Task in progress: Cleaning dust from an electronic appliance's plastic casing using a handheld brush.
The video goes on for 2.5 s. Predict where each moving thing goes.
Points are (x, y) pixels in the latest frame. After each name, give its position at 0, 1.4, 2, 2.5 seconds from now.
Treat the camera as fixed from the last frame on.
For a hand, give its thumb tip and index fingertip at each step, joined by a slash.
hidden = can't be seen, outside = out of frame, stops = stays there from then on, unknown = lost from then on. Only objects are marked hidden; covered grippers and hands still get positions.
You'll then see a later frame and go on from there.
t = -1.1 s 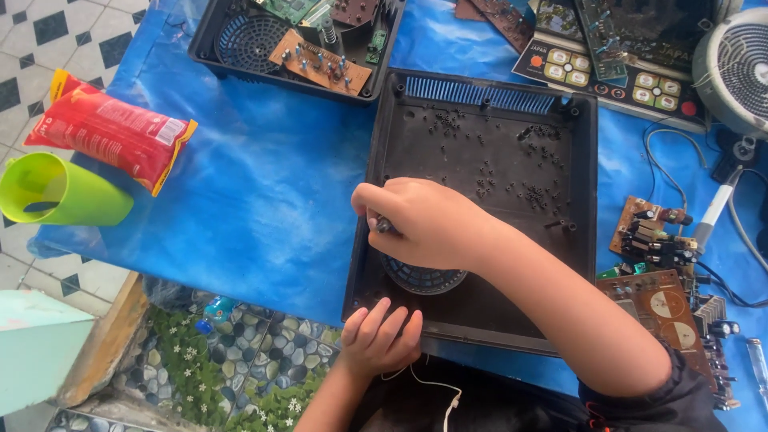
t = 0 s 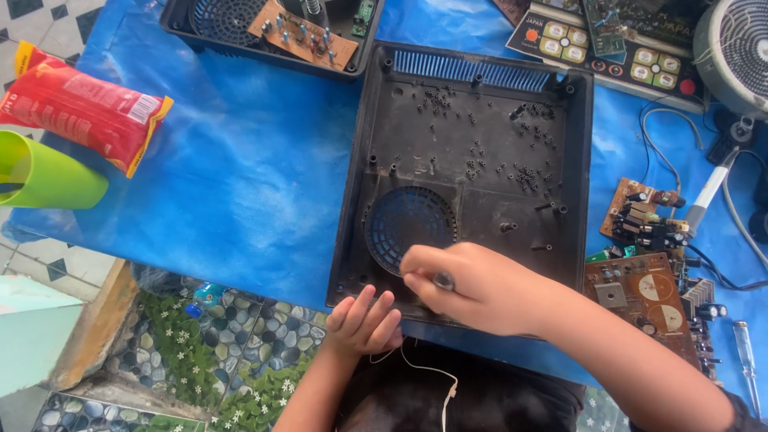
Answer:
small dusting brush with dark handle and pale bristles: (442, 281) (429, 262) (435, 205) (399, 238)
right hand: (410, 282)/(420, 291) (416, 258)/(400, 282) (419, 199)/(406, 210) (377, 256)/(372, 259)

